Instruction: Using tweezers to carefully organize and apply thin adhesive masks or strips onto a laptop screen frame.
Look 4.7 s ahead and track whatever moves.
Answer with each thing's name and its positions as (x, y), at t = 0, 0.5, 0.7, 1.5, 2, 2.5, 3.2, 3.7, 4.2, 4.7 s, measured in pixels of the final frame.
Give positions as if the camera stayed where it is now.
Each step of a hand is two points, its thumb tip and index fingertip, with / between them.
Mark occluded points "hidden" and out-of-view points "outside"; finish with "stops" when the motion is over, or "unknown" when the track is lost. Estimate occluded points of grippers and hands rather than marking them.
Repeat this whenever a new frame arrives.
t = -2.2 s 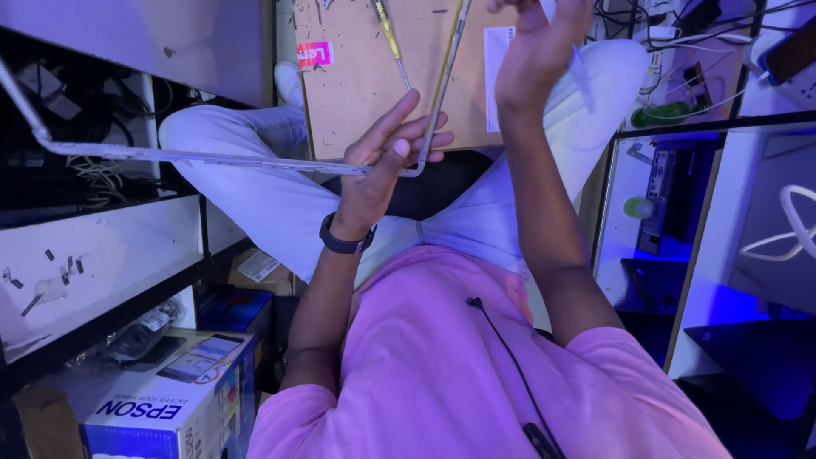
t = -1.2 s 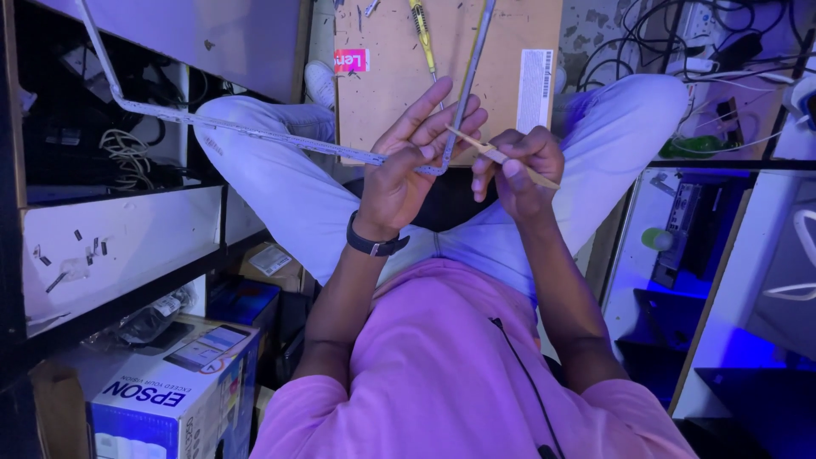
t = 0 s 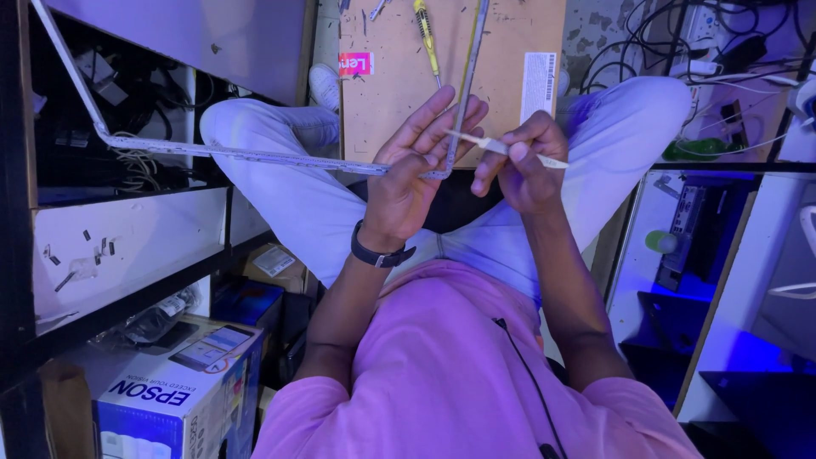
thin laptop screen frame: (287, 159) (288, 157) (287, 158) (301, 158) (304, 157) (311, 153) (316, 156) (313, 160) (308, 161) (303, 163)
metal tweezers: (507, 150) (561, 156) (575, 164) (531, 165) (533, 158) (539, 144) (544, 168) (552, 179) (551, 179) (564, 177)
left hand: (434, 165)/(447, 95) (435, 174)/(440, 87) (432, 170)/(434, 84) (435, 162)/(434, 101) (436, 168)/(432, 104) (438, 171)/(431, 107) (438, 174)/(430, 107) (438, 172)/(428, 116) (437, 173)/(425, 123) (438, 175)/(427, 126)
right hand: (519, 149)/(514, 143) (550, 159)/(559, 142) (562, 176)/(568, 153) (526, 171)/(534, 157) (522, 160)/(532, 151) (532, 149)/(540, 139) (544, 169)/(551, 160) (545, 182)/(553, 173) (544, 180)/(555, 172) (554, 177)/(567, 168)

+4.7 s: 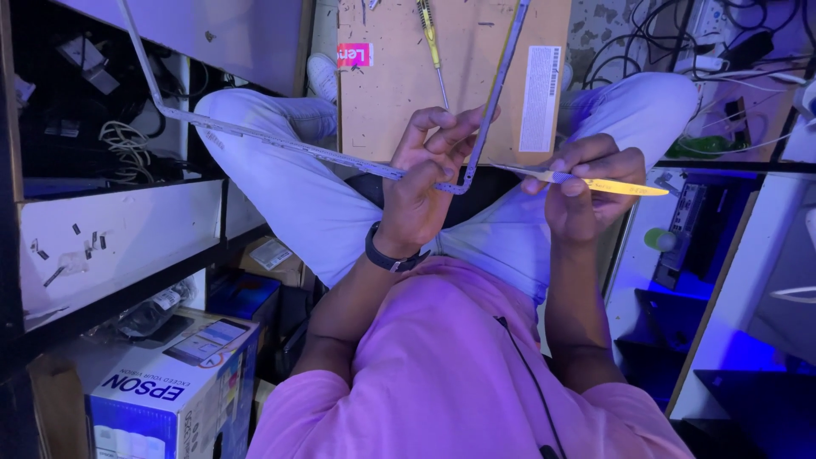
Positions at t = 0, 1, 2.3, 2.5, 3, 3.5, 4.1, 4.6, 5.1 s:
thin laptop screen frame: (316, 153) (317, 154) (326, 157) (323, 162) (315, 139) (346, 169) (363, 164) stops
metal tweezers: (580, 182) (567, 180) (576, 185) (574, 187) (594, 190) (592, 181) (570, 194) (539, 230) (532, 235)
left hand: (453, 174)/(446, 123) (452, 168)/(441, 126) (461, 176)/(451, 129) (462, 173)/(450, 129) (451, 179)/(427, 158) (443, 159)/(439, 148) (487, 175)/(491, 153) (486, 180)/(489, 159) (490, 181)/(491, 162)
right hand: (572, 182)/(583, 174) (557, 180)/(567, 173) (568, 183)/(580, 177) (564, 182)/(577, 178) (588, 184)/(596, 180) (606, 178)/(596, 172) (522, 179)/(535, 172) (507, 201)/(523, 209) (506, 201)/(517, 209)

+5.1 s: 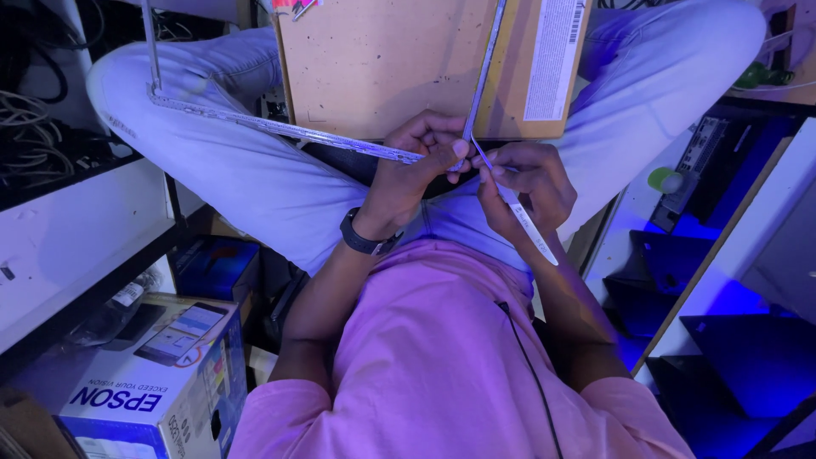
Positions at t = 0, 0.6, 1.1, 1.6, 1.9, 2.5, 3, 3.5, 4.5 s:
thin laptop screen frame: (311, 135) (317, 122) stops
metal tweezers: (514, 204) (507, 182) (513, 200) (520, 198) (529, 189) (526, 189) (525, 189) (535, 179) (535, 184)
right hand: (483, 168)/(496, 177) (481, 147)/(493, 153) (486, 162)/(496, 170) (487, 162)/(499, 170) (493, 155)/(506, 161) (492, 154)/(505, 159) (489, 157)/(503, 163) (496, 148)/(510, 155) (493, 152)/(509, 159)

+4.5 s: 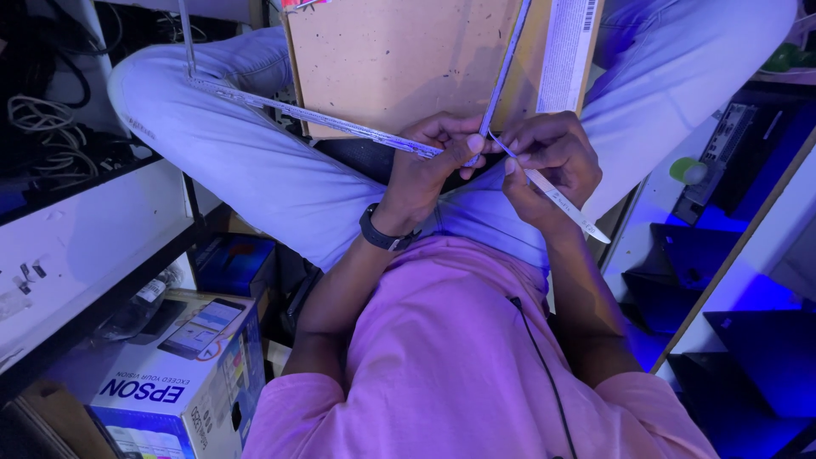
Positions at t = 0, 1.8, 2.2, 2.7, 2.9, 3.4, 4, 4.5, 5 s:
right hand: (506, 155)/(522, 161) (514, 128)/(528, 140) (510, 155)/(523, 164) (510, 151)/(521, 158) (508, 154)/(519, 161) (512, 155)/(528, 158) (510, 152)/(521, 154) (508, 134)/(518, 138) (510, 142)/(520, 146)

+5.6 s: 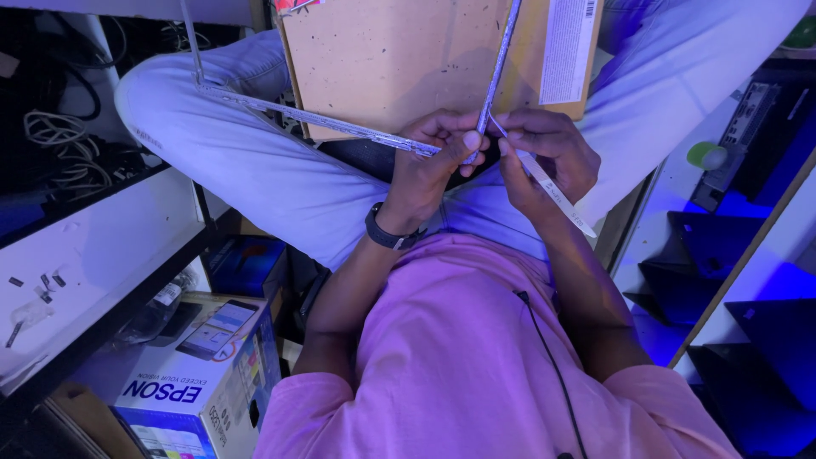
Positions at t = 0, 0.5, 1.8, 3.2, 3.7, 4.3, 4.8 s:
right hand: (499, 136)/(510, 140) (502, 134)/(510, 140) (501, 136)/(514, 141) (504, 130)/(509, 133) (509, 112)/(512, 119) (511, 119)/(527, 123) (502, 140)/(512, 143)

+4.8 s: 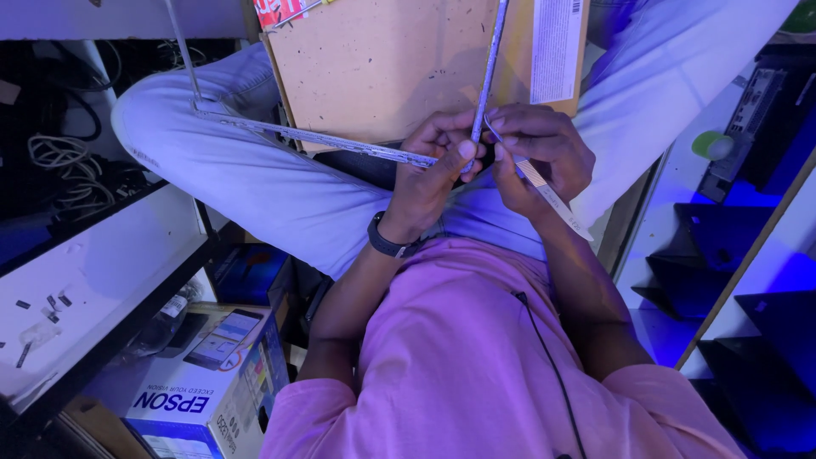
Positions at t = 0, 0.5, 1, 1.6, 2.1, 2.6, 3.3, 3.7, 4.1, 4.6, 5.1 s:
right hand: (493, 142)/(503, 146) (497, 140)/(505, 145) (490, 141)/(501, 143) (490, 135)/(500, 139) (494, 126)/(503, 129) (490, 140)/(502, 142) (495, 130)/(505, 134) (496, 135)/(505, 137) (500, 128)/(507, 133) (497, 128)/(506, 135) (495, 119)/(502, 128)

